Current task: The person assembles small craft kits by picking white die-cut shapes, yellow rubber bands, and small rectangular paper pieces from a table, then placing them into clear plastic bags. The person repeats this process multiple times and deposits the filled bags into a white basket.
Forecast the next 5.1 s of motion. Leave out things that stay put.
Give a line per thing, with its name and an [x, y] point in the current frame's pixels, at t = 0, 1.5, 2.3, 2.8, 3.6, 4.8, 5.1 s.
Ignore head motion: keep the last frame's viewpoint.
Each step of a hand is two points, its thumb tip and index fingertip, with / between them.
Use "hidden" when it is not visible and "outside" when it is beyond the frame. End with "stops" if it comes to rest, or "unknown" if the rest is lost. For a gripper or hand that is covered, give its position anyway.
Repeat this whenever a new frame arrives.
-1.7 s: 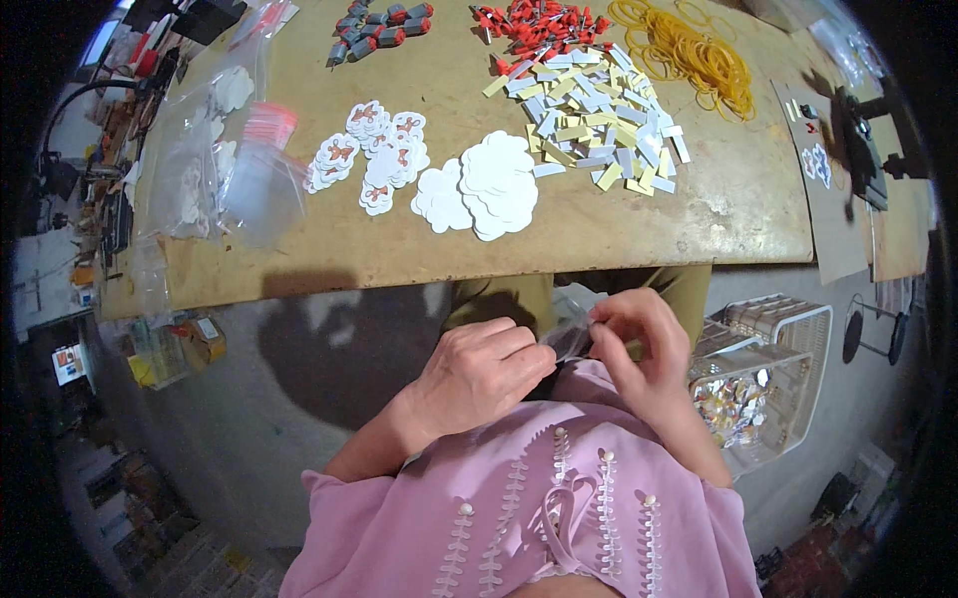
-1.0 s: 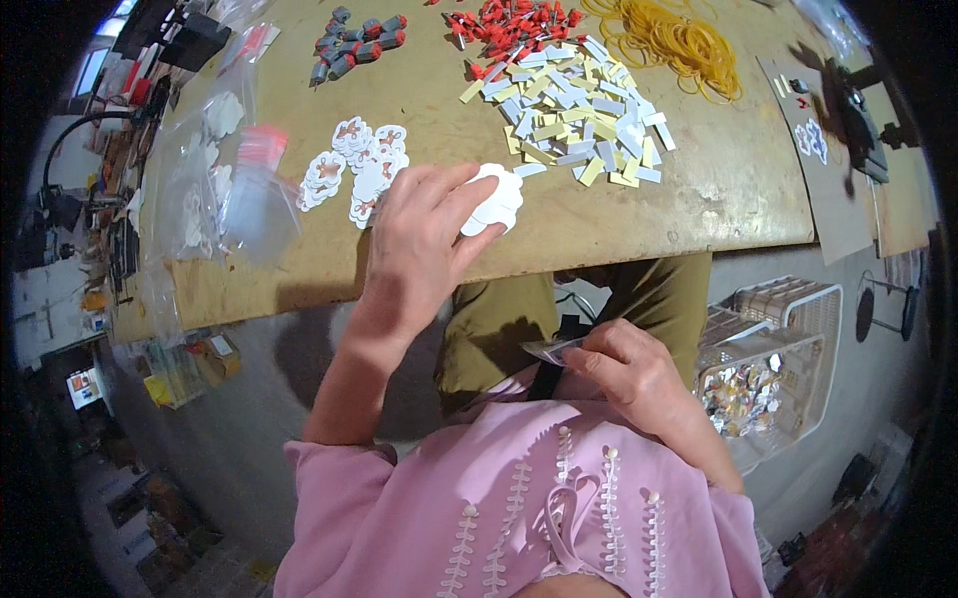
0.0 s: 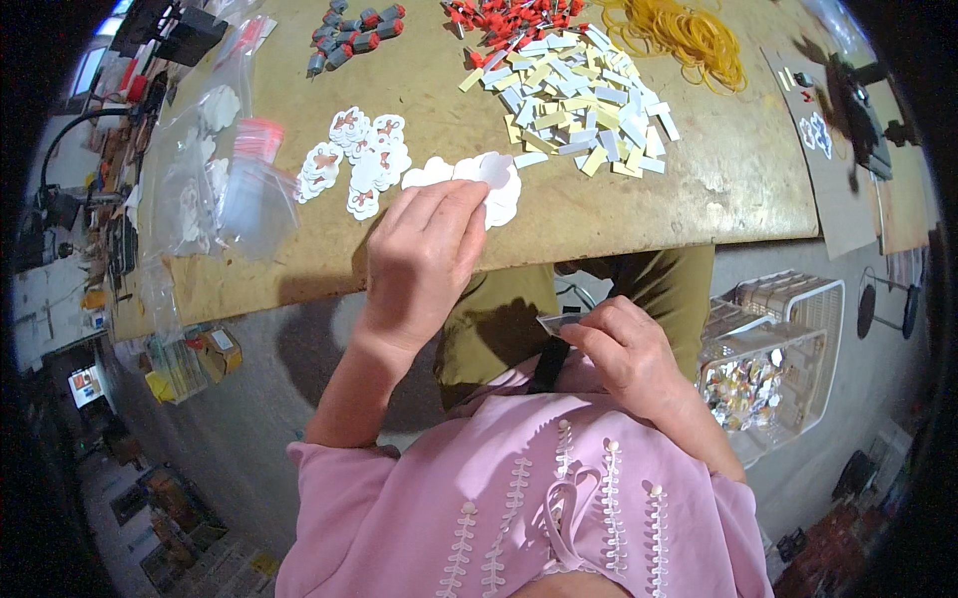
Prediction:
clear zip bag: [560, 323] [568, 285] [550, 318] [540, 326] [532, 330] [542, 320] [535, 306]
large white die-cut with blue print: [493, 173] [517, 253] [541, 318] [533, 326] hidden hidden [531, 309]
left hand: [472, 209]/[478, 191] [489, 266]/[491, 251] [521, 322]/[519, 317] [504, 336]/[504, 332] [513, 337]/[521, 324] [360, 177]/[360, 171] [427, 270]/[418, 257]
right hand: [584, 356]/[567, 329] [588, 337]/[581, 309] [559, 350]/[550, 328] [554, 361]/[549, 341] [552, 360]/[538, 338] [568, 355]/[553, 332] [563, 356]/[557, 330]

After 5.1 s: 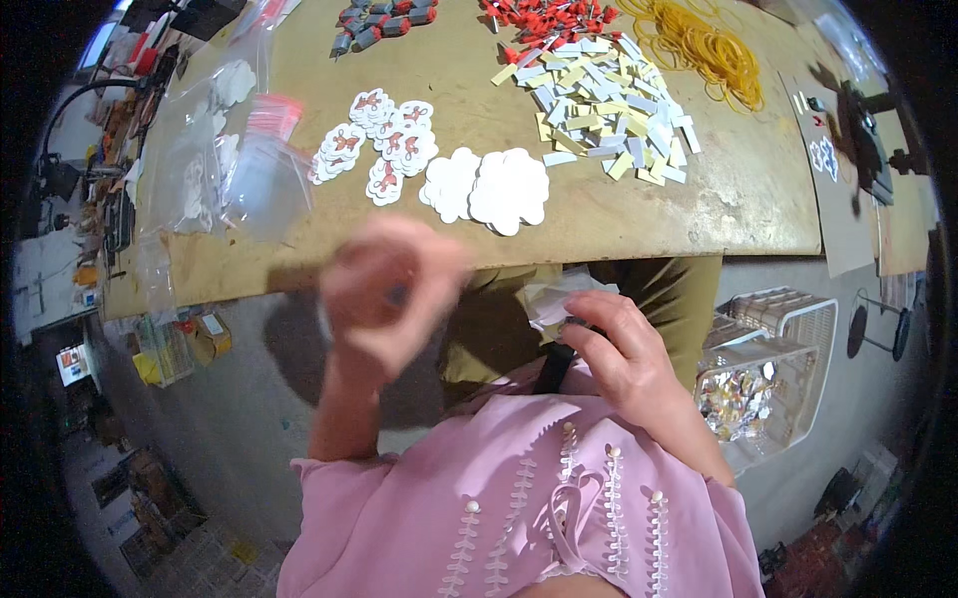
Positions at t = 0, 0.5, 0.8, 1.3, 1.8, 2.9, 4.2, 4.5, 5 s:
clear zip bag: [551, 305] [563, 306] [564, 307] [575, 305] [598, 309] [614, 294] [634, 299] [629, 298] [625, 301]
gray motor with red cap: hidden hidden hidden [370, 42] [579, 310] hidden hidden hidden hidden
left hand: [450, 260]/[444, 246] [536, 328]/[546, 311] [511, 300]/[513, 293] [377, 49]/[366, 31] [563, 318]/[586, 296] [545, 180]/[560, 161] [715, 178]/[713, 167] [704, 98]/[703, 85] [692, 135]/[683, 123]
right hand: [575, 356]/[572, 330] [571, 350]/[573, 330] [582, 349]/[575, 323] [591, 347]/[586, 323] [589, 347]/[589, 318] [623, 335]/[625, 310] [635, 345]/[638, 321] [630, 347]/[636, 325] [626, 346]/[630, 328]

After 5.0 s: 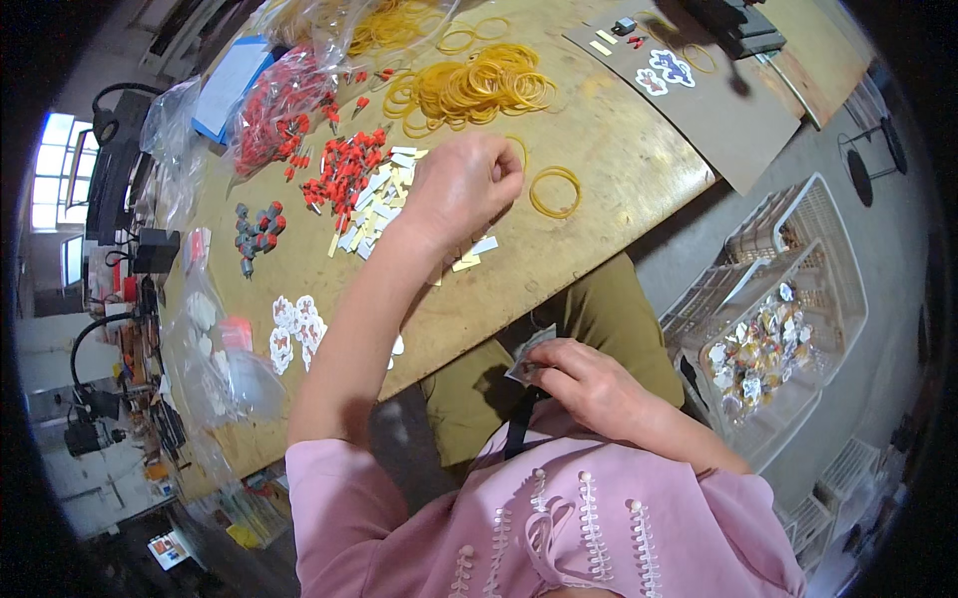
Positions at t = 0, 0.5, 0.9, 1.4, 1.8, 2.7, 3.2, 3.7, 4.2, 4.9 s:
clear zip bag: [530, 359] [530, 358] [528, 357] [530, 355] [524, 358] [504, 378] [500, 379] [499, 406] [495, 401] [493, 392]
small bunch of yellow rubber bands: [555, 191] [555, 191] [554, 189] [554, 217] [493, 220] [506, 378] [494, 392] [497, 410] [493, 404] hidden
left hand: [510, 174]/[498, 170] [535, 185]/[535, 146] [540, 212]/[557, 160] [531, 218]/[521, 207] [496, 222]/[491, 212] [501, 417]/[492, 400] [483, 428]/[479, 372] [501, 422]/[484, 405] [497, 432]/[483, 405] [481, 400]/[478, 387]
right hand: [550, 395]/[545, 379] [548, 397]/[541, 382] [545, 394]/[532, 380] [560, 390]/[552, 369] [549, 402]/[548, 366] [528, 409]/[503, 392] [522, 408]/[507, 393] [510, 427]/[492, 410] [517, 423]/[500, 402] [517, 403]/[502, 396]

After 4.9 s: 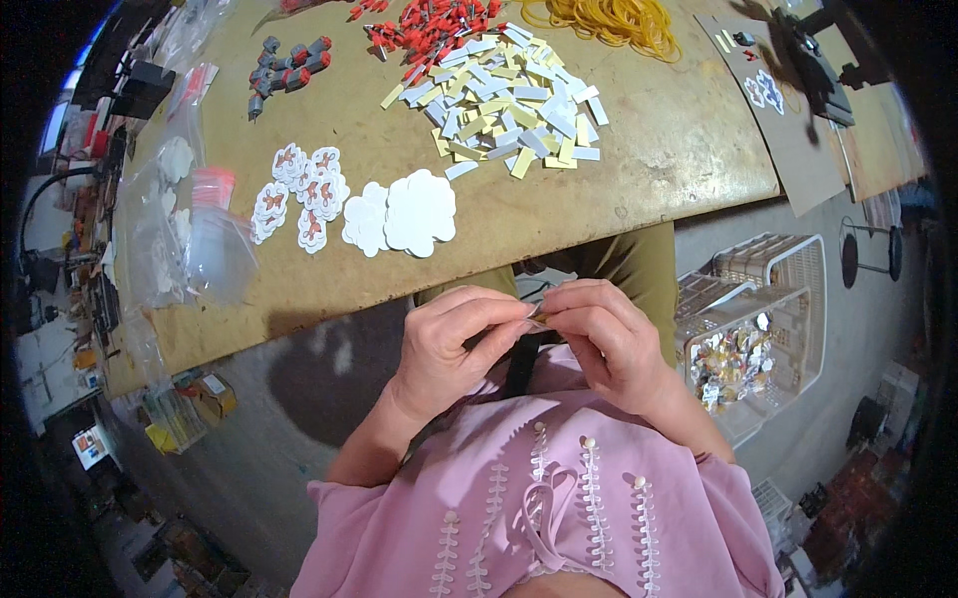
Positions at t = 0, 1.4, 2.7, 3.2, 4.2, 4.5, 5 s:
clear zip bag: [537, 315] [540, 323] [628, 295] [640, 308] [582, 308] [593, 310] [589, 318]
large white die-cut with blue print: hidden hidden [634, 327] [634, 339] [565, 311] [578, 313] [571, 320]
gray motor with red cap: hidden hidden [616, 299] [625, 310] [593, 298] [604, 303] [601, 321]
small bunch of yellow rubber bands: hidden hidden [631, 284] [641, 296] [606, 308] [622, 303] [620, 312]
clear zip bag: hidden hidden [217, 267] [524, 367] hidden hidden [563, 347]
left hand: [518, 323]/[521, 306] [529, 323]/[524, 321] [205, 288]/[208, 274] [500, 357]/[514, 346] [543, 317]/[543, 302] [553, 344]/[558, 304] [533, 323]/[542, 311]
right hand: [558, 334]/[553, 321] [563, 317]/[564, 312] [621, 236]/[591, 251] [630, 236]/[613, 265] [611, 299]/[592, 289] [620, 301]/[594, 289] [607, 310]/[603, 292]

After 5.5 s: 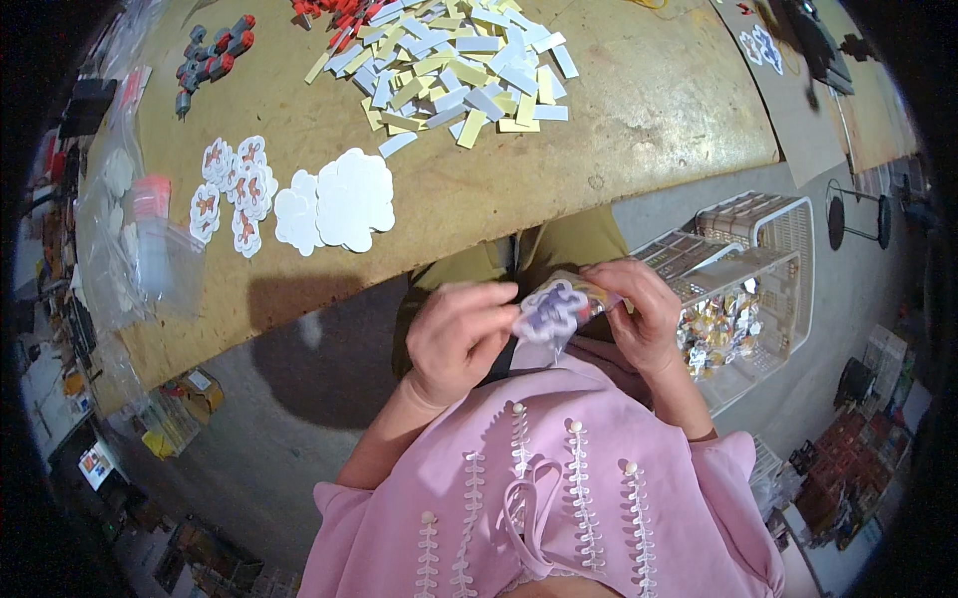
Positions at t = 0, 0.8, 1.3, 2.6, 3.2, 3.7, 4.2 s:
clear zip bag: [566, 306] [536, 325] [536, 304] [531, 305] [540, 303] [548, 281] [529, 290]
large white die-cut with blue print: [551, 311] [542, 296] [523, 276] hidden hidden hidden hidden
gray motor with red cap: [582, 312] [537, 321] [542, 289] hidden hidden hidden hidden
small bunch of yellow rubber bands: [597, 299] [535, 337] [538, 308] hidden hidden hidden hidden
small rectangular paper pieces: hidden hidden hidden hidden [458, 125] [519, 231] hidden
left hand: [508, 311]/[507, 306] [496, 283]/[522, 284] [481, 268]/[497, 277] [518, 309]/[516, 307] [452, 140]/[441, 129] [492, 239]/[491, 223] [507, 318]/[508, 272]
right hand: [594, 290]/[589, 276] [556, 357]/[542, 359] [566, 329]/[557, 335] [558, 349]/[545, 319] [566, 350]/[554, 320] [575, 333]/[568, 302] [557, 345]/[549, 316]

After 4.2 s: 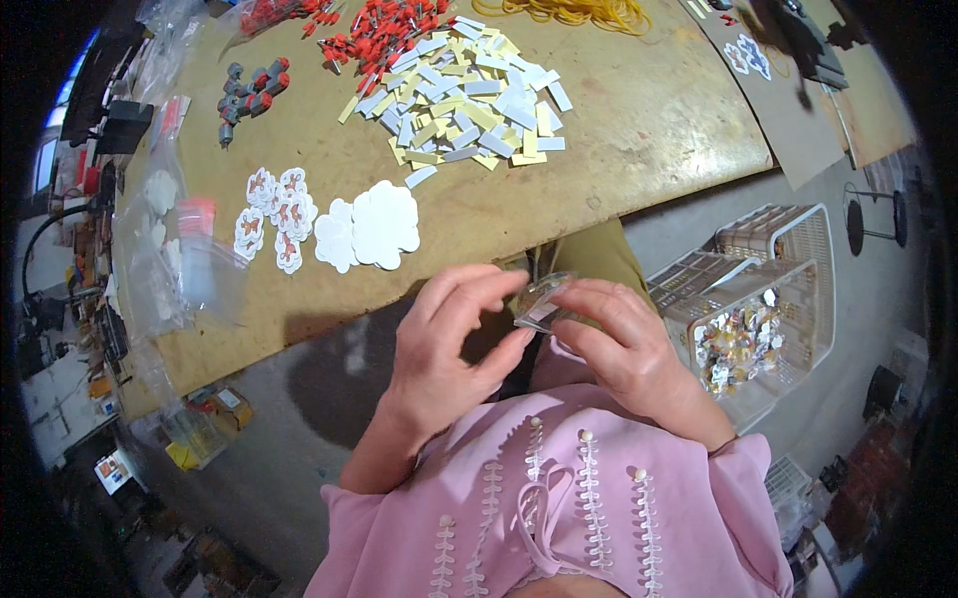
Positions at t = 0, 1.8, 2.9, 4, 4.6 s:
clear zip bag: hidden hidden [525, 321] [554, 312] [576, 291]
left hand: [523, 328]/[523, 284] [477, 282]/[478, 276] [490, 296]/[489, 291] [541, 296]/[539, 294] [557, 305]/[554, 305]
right hand: [570, 353]/[562, 324] [745, 359]/[750, 348] [547, 321]/[544, 326] [563, 299]/[568, 324] [676, 288]/[665, 293]

